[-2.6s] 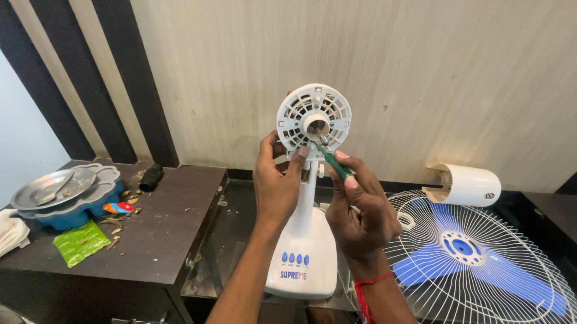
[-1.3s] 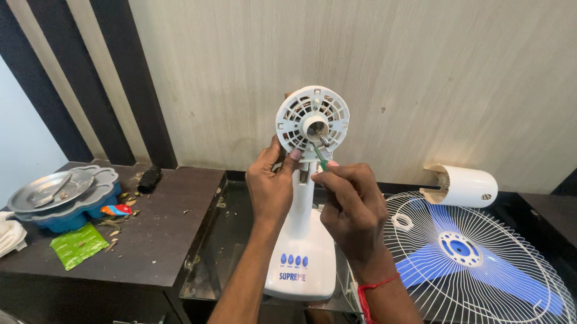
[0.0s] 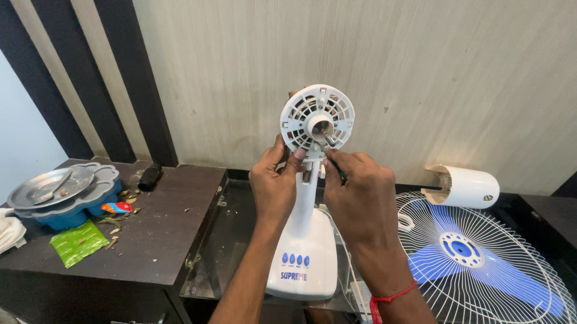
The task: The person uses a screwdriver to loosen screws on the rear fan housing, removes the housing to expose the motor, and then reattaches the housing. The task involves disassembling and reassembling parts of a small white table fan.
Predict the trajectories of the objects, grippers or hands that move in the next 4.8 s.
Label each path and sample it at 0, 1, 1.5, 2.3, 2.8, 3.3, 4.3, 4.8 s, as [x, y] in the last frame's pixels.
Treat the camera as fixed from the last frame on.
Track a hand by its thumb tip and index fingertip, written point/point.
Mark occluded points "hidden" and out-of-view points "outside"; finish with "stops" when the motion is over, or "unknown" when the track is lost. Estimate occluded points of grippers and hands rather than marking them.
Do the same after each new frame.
green-handled screwdriver: [335, 166] [340, 163] [353, 163] [300, 193] [289, 204] [289, 199] [299, 185] [339, 164]
left hand: [301, 152]/[291, 129] [302, 152]/[292, 130] [302, 153]/[289, 129] [205, 152]/[203, 148] [192, 193]/[186, 187] [191, 207]/[181, 207] [184, 115]/[185, 110] [243, 89]/[251, 88]
right hand: [324, 163]/[326, 150] [329, 159]/[331, 149] [338, 159]/[338, 143] [290, 194]/[293, 189] [278, 206]/[279, 200] [282, 201]/[282, 196] [295, 185]/[297, 182] [327, 154]/[334, 151]

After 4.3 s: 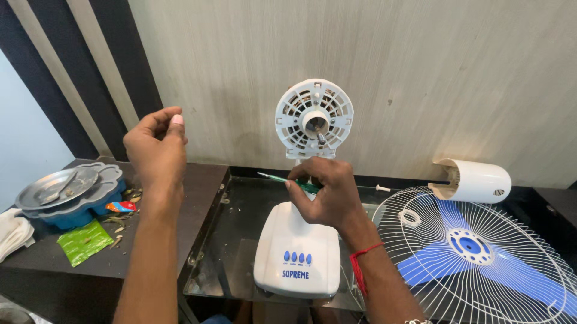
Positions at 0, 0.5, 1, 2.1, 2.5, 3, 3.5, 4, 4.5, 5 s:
green-handled screwdriver: [296, 184] [333, 163] [362, 104] [350, 147] [346, 155] [343, 157] [342, 163] [325, 178] [320, 187] [316, 188]
left hand: [179, 115]/[180, 110] [233, 87]/[242, 85] [281, 99]/[282, 89] [290, 113]/[296, 101] [292, 118]/[299, 115] [291, 118]/[299, 120] [296, 123]/[301, 129] [298, 128]/[305, 133] [297, 141]/[300, 140] [293, 146]/[295, 144]
right hand: [292, 184]/[294, 181] [320, 152]/[328, 149] [341, 101]/[357, 86] [329, 138]/[345, 130] [327, 147]/[339, 138] [322, 149]/[336, 141] [323, 151]/[335, 148] [305, 160]/[312, 147] [303, 165]/[306, 155] [294, 176]/[300, 161]

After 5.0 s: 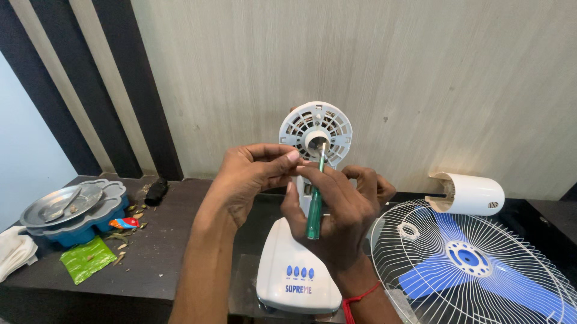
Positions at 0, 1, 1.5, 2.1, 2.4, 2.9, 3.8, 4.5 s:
green-handled screwdriver: [316, 198] [352, 212] [383, 204] [383, 194] [374, 200] [373, 191] [346, 189] [339, 216]
left hand: [294, 159]/[296, 157] [307, 204]/[298, 204] [295, 172]/[287, 173] [283, 171]/[279, 174] [287, 174]/[284, 177] [288, 176]/[286, 178] [319, 199]/[326, 185] [320, 219]/[324, 211]
right hand: [296, 186]/[301, 173] [338, 213]/[328, 208] [366, 190]/[356, 192] [365, 184]/[355, 179] [354, 188]/[346, 183] [356, 177]/[346, 176] [323, 199]/[330, 190] [433, 289]/[435, 281]

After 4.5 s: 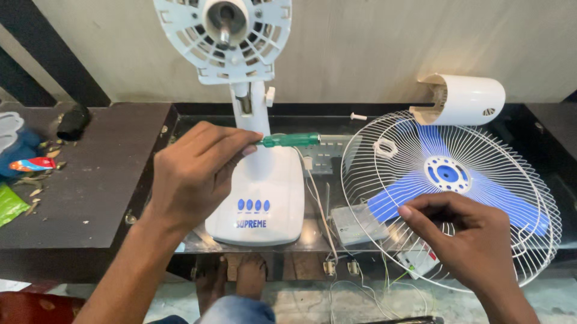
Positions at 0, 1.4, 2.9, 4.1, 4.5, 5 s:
green-handled screwdriver: [279, 140] [275, 267] outside outside [164, 314] [160, 308]
left hand: [250, 148]/[254, 135] [244, 264]/[248, 258] [249, 288]/[248, 281] [248, 279]/[246, 274] [251, 289]/[249, 285] [252, 291]/[249, 288]
right hand: [411, 221]/[413, 211] [371, 320]/[372, 310] outside/[299, 323] outside outside [388, 322]/[387, 303]

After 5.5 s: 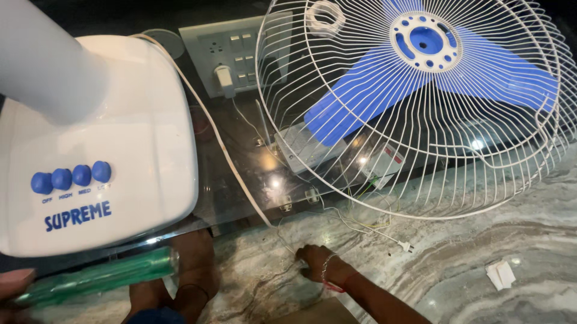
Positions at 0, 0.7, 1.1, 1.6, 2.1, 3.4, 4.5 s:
green-handled screwdriver: [86, 281] [9, 156] outside outside hidden hidden hidden
white table fan body: [41, 67] [41, 67] [41, 67] [41, 67] [41, 67] [41, 67] [47, 6]
left hand: [141, 268]/[146, 263] outside outside outside unknown
right hand: [303, 272]/[299, 259] [274, 233]/[277, 229] [145, 316]/[140, 212] unknown

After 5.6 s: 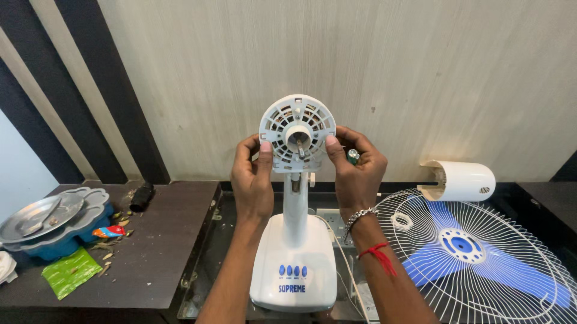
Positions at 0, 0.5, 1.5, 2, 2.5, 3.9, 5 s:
green-handled screwdriver: [351, 155] [341, 156] [283, 223] [215, 213] [226, 236] [223, 242] [223, 242]
left hand: [267, 144]/[268, 138] [277, 145]/[268, 139] [296, 226]/[292, 220] [215, 214]/[209, 209] [224, 244]/[215, 238] [310, 221]/[299, 202] [312, 219]/[300, 182]
right hand: [328, 138]/[332, 129] [315, 139]/[326, 129] [294, 238]/[293, 229] [315, 203]/[327, 185] [306, 208]/[302, 174] [297, 199]/[300, 171] [287, 203]/[318, 185]

